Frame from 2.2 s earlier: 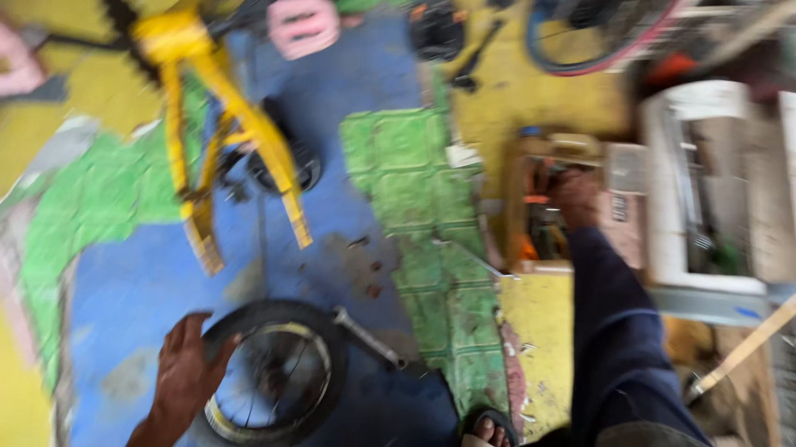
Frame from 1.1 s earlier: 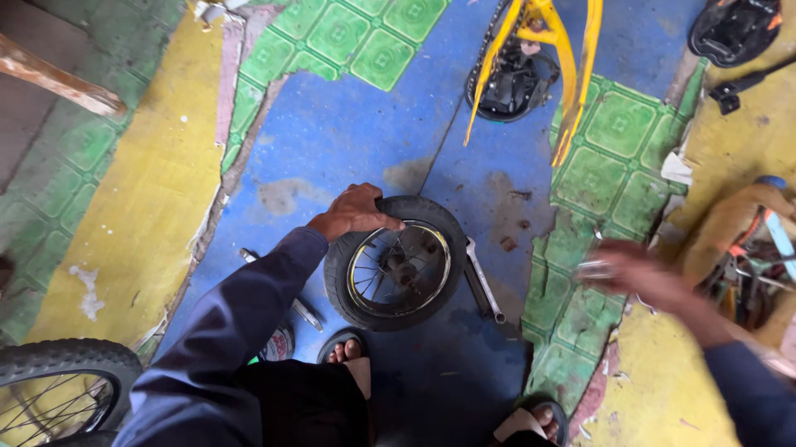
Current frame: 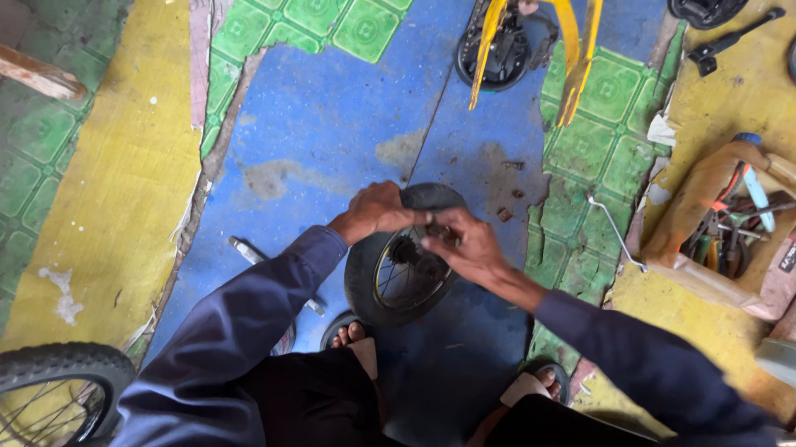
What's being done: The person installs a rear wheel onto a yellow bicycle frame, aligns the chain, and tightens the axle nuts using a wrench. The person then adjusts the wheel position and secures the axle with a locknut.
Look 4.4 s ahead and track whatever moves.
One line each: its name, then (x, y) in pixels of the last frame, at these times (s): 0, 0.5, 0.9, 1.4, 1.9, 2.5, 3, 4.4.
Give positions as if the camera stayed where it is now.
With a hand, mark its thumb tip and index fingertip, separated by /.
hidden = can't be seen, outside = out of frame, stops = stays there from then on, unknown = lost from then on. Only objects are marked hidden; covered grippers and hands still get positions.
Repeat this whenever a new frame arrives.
small bicycle wheel with black tire: (405, 255) (455, 242) (412, 260) hidden hidden hidden hidden (284, 160)
short silver metal socket: (437, 231) (483, 250) (494, 286) (175, 182) outside outside outside (194, 131)
left hand: (431, 220)/(397, 216) (460, 262)/(446, 244) (441, 256)/(394, 249) outside unknown
right hand: (425, 242)/(437, 221) (479, 261)/(495, 238) (479, 307)/(493, 279) (163, 276)/(169, 133) outside outside outside (216, 122)/(212, 138)

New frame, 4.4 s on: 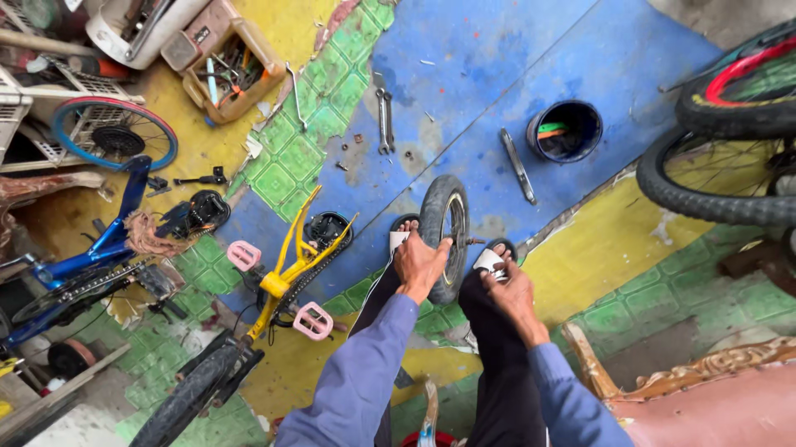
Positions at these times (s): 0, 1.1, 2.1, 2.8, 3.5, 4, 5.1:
small bicycle wheel with black tire: (444, 238) (407, 248) (404, 276) (408, 264) (427, 266) (425, 273) (394, 289)
short silver metal socket: (499, 274) (462, 296) hidden hidden hidden hidden hidden
left hand: (450, 238)/(412, 218) (408, 252)/(393, 260) (427, 280)/(426, 290) (435, 279)/(426, 281) (455, 284)/(436, 278) (440, 291)/(433, 299) (418, 304)/(414, 307)
right hand: (484, 273)/(494, 267) (445, 307)/(453, 287) (431, 328)/(439, 294) (429, 323)/(444, 292) (446, 328)/(457, 282) (437, 341)/(446, 308) (421, 367)/(429, 320)

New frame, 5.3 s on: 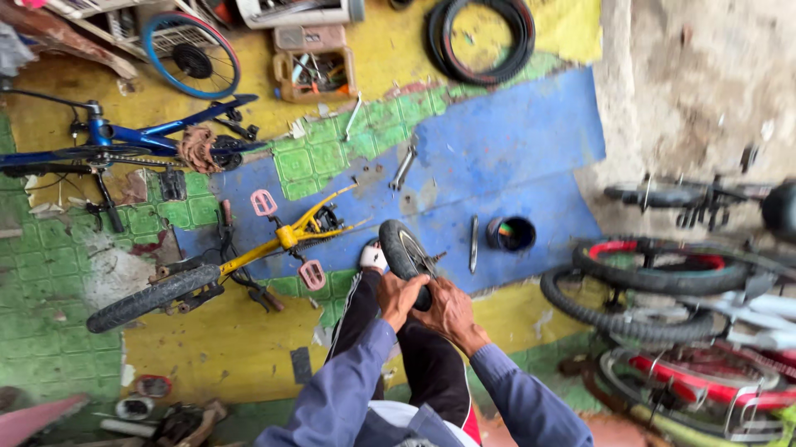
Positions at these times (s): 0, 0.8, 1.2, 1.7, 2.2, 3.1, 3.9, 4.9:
small bicycle wheel with black tire: (408, 262) (361, 215) (335, 201) (373, 187) (393, 193) (371, 198) (378, 203) (391, 220)
short silver metal socket: hidden hidden hidden hidden hidden hidden (397, 185) (376, 195)
left hand: (426, 274)/(414, 275) (385, 215)/(381, 229) (353, 183)/(352, 200) (386, 165)/(387, 189) (406, 167)/(405, 191) (382, 179)/(382, 198) (381, 191)/(378, 205) (398, 224)/(397, 234)
right hand: (411, 309)/(425, 285) (390, 259)/(391, 226) (377, 229)/(370, 198) (418, 197)/(402, 178) (436, 195)/(423, 182) (410, 192)/(396, 191) (408, 195)/(390, 197) (374, 192)/(370, 198)

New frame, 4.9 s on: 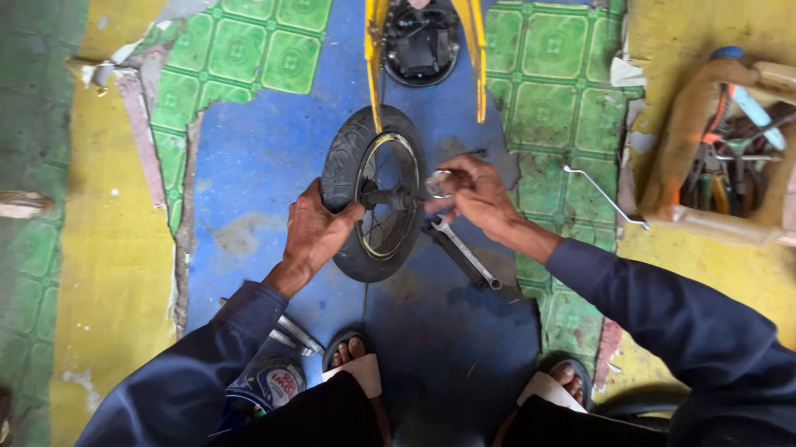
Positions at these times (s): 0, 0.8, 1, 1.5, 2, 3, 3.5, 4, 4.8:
small bicycle wheel with black tire: (373, 194) (362, 185) (361, 183) (363, 183) (365, 183) (375, 189) (403, 221) (416, 214) (427, 146)
short silver metal socket: (439, 185) (368, 162) (366, 160) (368, 163) (371, 161) (451, 173) (473, 203) (495, 235) (495, 235)
left hand: (357, 205)/(340, 196) (327, 200)/(325, 188) (326, 198)/(323, 189) (331, 194)/(330, 184) (333, 196)/(332, 182) (346, 207)/(347, 181) (428, 247)/(414, 219) (452, 226)/(423, 216) (461, 128)/(433, 130)
right hand: (448, 184)/(438, 171) (378, 166)/(374, 161) (372, 168)/(369, 160) (372, 176)/(374, 167) (374, 169)/(375, 167) (435, 178)/(443, 174) (473, 239)/(474, 217) (468, 221)/(463, 215) (462, 139)/(453, 138)

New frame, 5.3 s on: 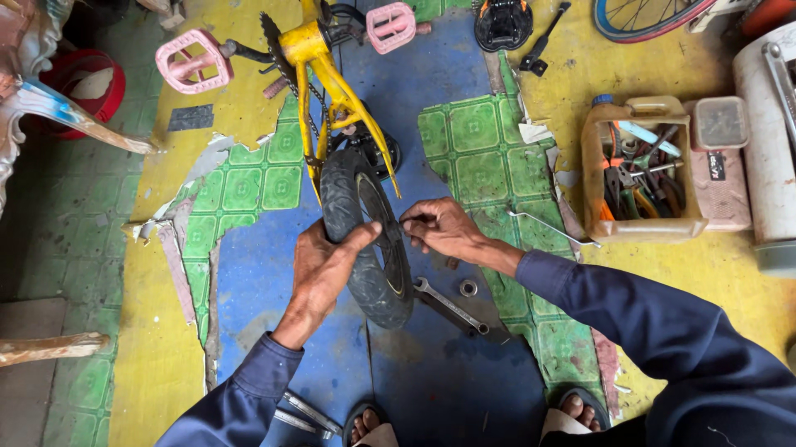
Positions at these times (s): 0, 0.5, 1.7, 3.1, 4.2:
small bicycle wheel with black tire: (368, 238) (395, 286) (396, 283) (367, 258) (351, 239)
left hand: (374, 225)/(364, 222) (414, 280)/(397, 276) (415, 270)/(382, 254) (358, 175)/(326, 179) (338, 149)/(321, 141)
right hand: (408, 227)/(402, 228) (435, 211)/(429, 210) (419, 220)/(417, 212) (358, 191)/(346, 202) (360, 184)/(355, 189)

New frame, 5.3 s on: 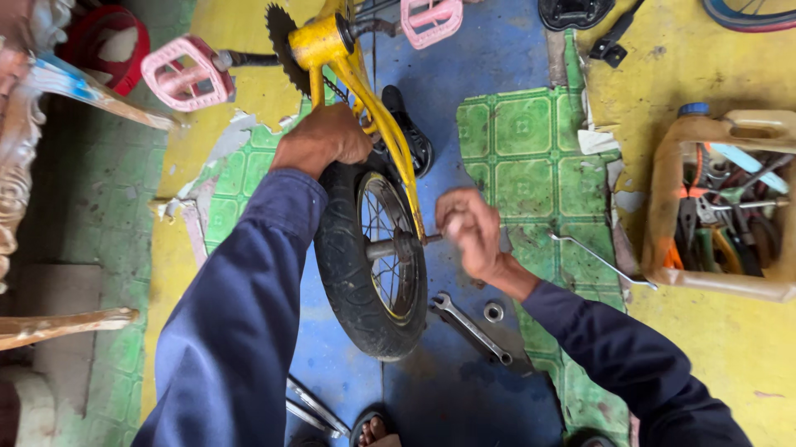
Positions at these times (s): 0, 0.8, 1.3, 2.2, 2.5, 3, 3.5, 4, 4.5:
small bicycle wheel with black tire: (372, 252) (392, 246) (401, 243) (412, 226) (387, 239) (376, 245) (371, 239) (381, 243) (380, 245)
left hand: (356, 146)/(346, 139) (379, 135)/(376, 123) (390, 131)/(386, 116) (389, 105)/(385, 96) (304, 181)/(306, 175) (367, 241)/(363, 230) (355, 243)/(354, 229) (372, 248)/(371, 226) (373, 258)/(367, 229)
right hand: (452, 218)/(440, 206) (435, 247)/(435, 231) (451, 237)/(448, 238) (392, 309)/(413, 249) (399, 296)/(409, 246) (375, 277)/(384, 228) (364, 269)/(374, 223) (386, 254)/(391, 223) (368, 226)/(375, 199)

